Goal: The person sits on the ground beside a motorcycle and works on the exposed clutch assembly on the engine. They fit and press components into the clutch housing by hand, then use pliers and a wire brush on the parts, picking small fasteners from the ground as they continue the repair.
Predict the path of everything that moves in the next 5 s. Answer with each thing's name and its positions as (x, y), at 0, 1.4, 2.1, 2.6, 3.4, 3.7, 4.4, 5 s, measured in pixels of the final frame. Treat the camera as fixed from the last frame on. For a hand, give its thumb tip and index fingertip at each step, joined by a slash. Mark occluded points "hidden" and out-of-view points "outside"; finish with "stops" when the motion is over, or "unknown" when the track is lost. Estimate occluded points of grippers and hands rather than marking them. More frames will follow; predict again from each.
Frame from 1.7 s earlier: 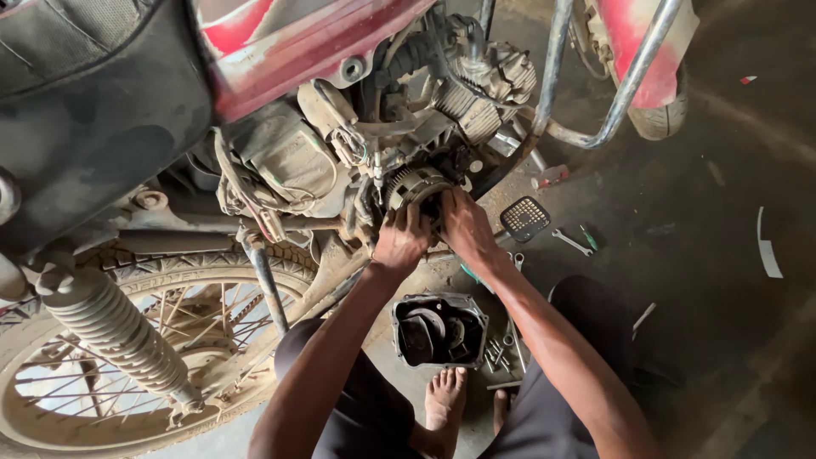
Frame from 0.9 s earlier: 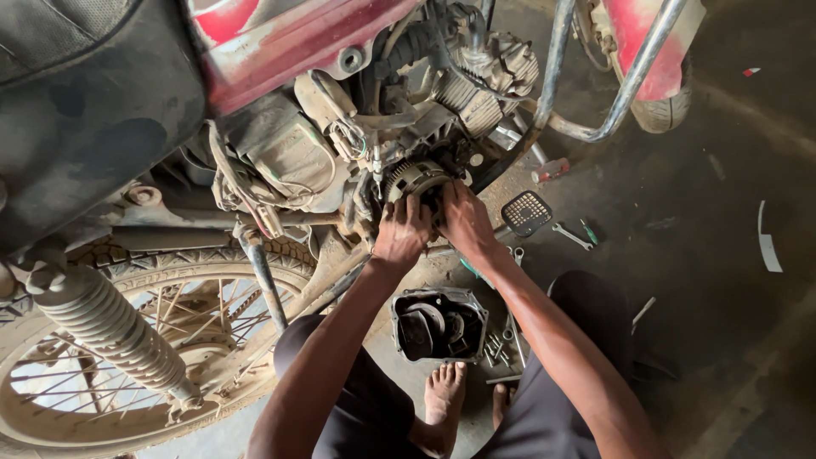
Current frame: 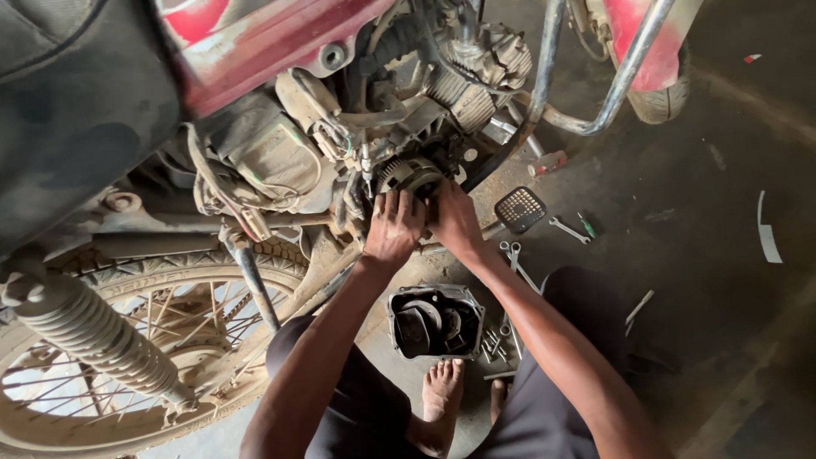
left hand: (415, 221)/(421, 199) (413, 214)/(415, 196) (408, 218)/(409, 200) (405, 217)/(407, 199) (407, 219)/(405, 200) (405, 216)/(401, 201) (407, 219)/(403, 207) (408, 221)/(408, 205)
right hand: (423, 201)/(431, 176) (428, 207)/(433, 189) (431, 210)/(437, 184) (427, 196)/(430, 170) (440, 204)/(426, 171) (441, 199)/(440, 175) (444, 195)/(445, 169) (427, 192)/(420, 167)

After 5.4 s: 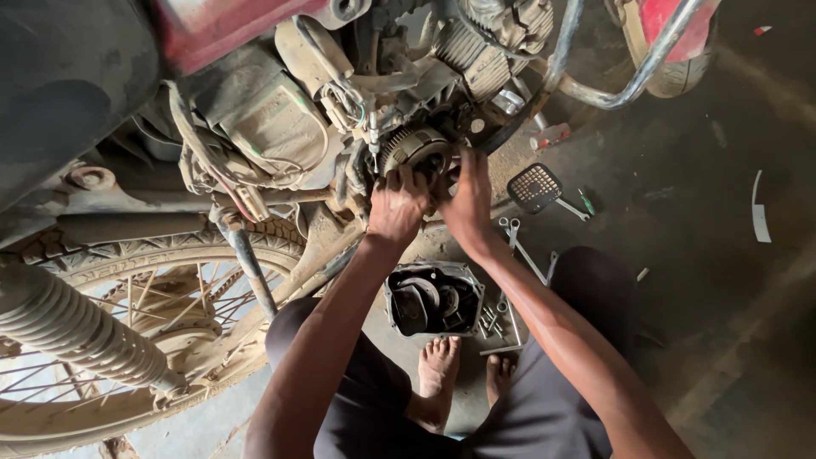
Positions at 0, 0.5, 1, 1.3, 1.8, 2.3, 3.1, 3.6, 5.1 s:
left hand: (411, 190)/(409, 174) (409, 192)/(414, 172) (406, 179)/(395, 151) (392, 189)/(396, 154) (382, 185)/(375, 157) (400, 154)/(384, 156) (422, 153)/(380, 147) (400, 174)/(387, 143) (390, 178)/(375, 141)
right hand: (437, 180)/(454, 142) (435, 175)/(440, 158) (436, 180)/(427, 163) (434, 183)/(422, 166) (413, 179)/(421, 166) (412, 176)/(414, 176) (419, 173)/(415, 164) (419, 173)/(426, 157) (434, 176)/(439, 152)

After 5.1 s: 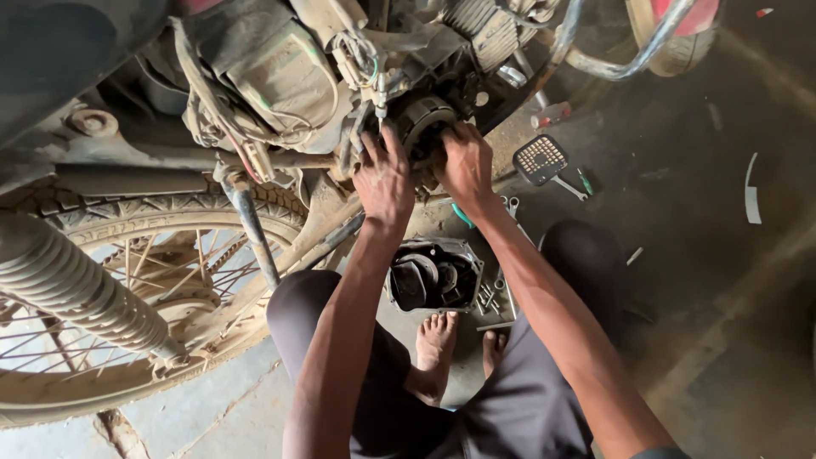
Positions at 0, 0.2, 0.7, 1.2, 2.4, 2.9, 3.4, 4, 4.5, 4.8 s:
round metal clutch assembly: (426, 128) (428, 126) (426, 126) (427, 124) (416, 128) (408, 120) (414, 116) (410, 115) (411, 114) (415, 112)
left hand: (390, 159)/(377, 120) (392, 164)/(382, 122) (389, 169)/(381, 124) (395, 172)/(397, 163) (384, 156)/(373, 131) (380, 142)/(371, 122) (387, 142)/(376, 115) (386, 153)/(372, 122) (384, 153)/(371, 123) (393, 152)/(382, 124)
right hand: (434, 159)/(441, 134) (440, 159)/(445, 134) (438, 163)/(452, 118) (438, 163)/(453, 126) (445, 129)/(455, 122) (438, 121)/(454, 126) (438, 138)/(442, 118) (424, 149)/(430, 115) (429, 153)/(431, 115) (426, 149)/(435, 110)

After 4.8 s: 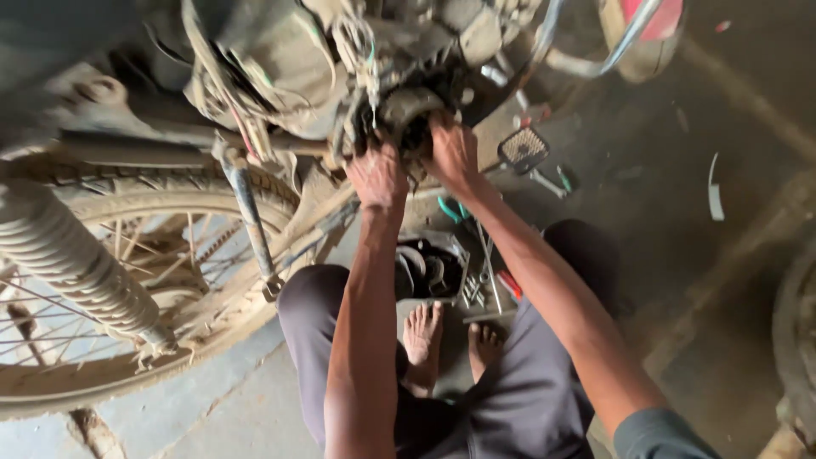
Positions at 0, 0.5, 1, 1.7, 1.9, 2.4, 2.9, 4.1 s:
round metal clutch assembly: (413, 117) (404, 107) (404, 98) (428, 103) stops
metal clutch cover with black interior: (422, 266) (422, 266) (422, 266) (422, 266) (423, 246) (424, 245) (428, 247) (437, 251)
left hand: (390, 156)/(379, 129) (394, 148)/(383, 145) (394, 130)/(384, 110) (431, 156)/(399, 138) (433, 155)/(401, 139) (434, 149)/(401, 139) (432, 145)/(404, 135) (405, 133)/(396, 132)
right hand: (422, 153)/(431, 116) (457, 188)/(464, 184) (460, 283)/(452, 269) (404, 267)/(389, 253) (408, 269)/(395, 253) (412, 269)/(399, 257) (410, 269)/(406, 267) (447, 117)/(449, 113)

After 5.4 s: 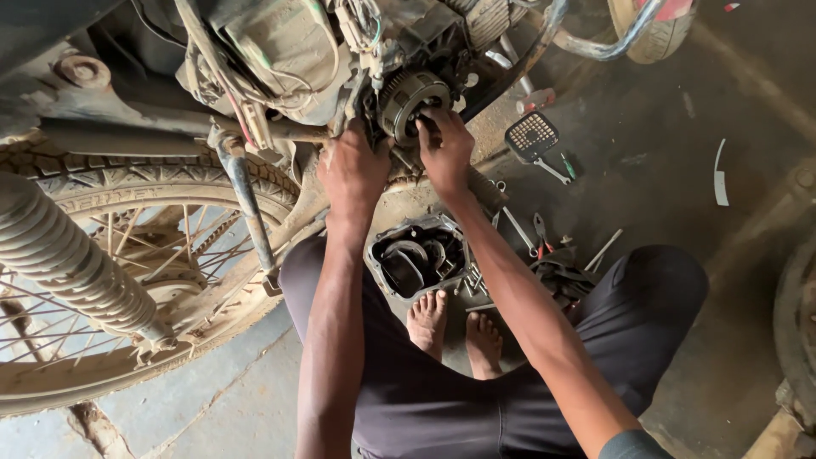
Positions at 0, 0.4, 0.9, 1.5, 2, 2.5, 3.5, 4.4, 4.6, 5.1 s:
right hand: (418, 121)/(425, 109) (426, 129)/(430, 115) (430, 118)/(430, 104) (425, 115)/(430, 102) (421, 115)/(431, 106) (425, 112)/(428, 128) (423, 118)/(432, 108) stops

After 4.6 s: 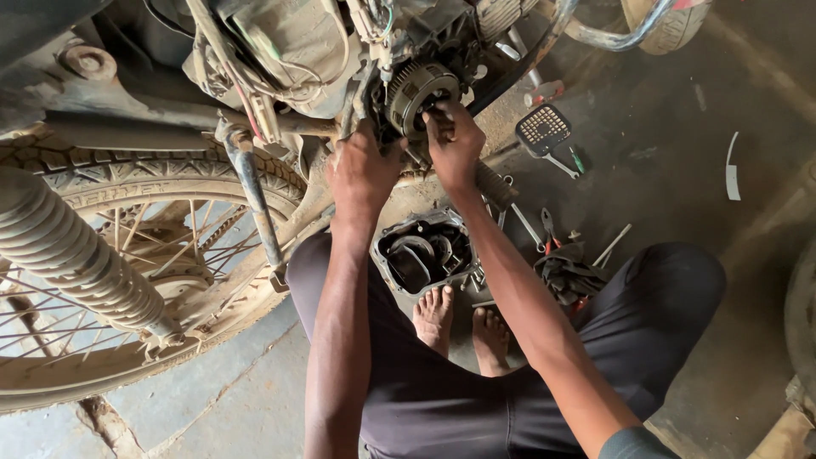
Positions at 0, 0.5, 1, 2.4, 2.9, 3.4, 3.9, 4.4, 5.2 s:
left hand: (405, 141)/(374, 134) (403, 140)/(374, 135) (403, 141)/(373, 136) (403, 146)/(372, 144) (406, 145)/(374, 142) (407, 147)/(378, 147) (409, 150)/(379, 147) (408, 157)/(381, 155) (407, 162)/(379, 158)
right hand: (428, 115)/(437, 104) (430, 118)/(437, 101) (426, 114)/(437, 104) (437, 124)/(436, 116) (438, 125)/(444, 108) (434, 127)/(441, 109) (436, 131)/(443, 117) (437, 140)/(443, 128) (435, 131)/(450, 117)

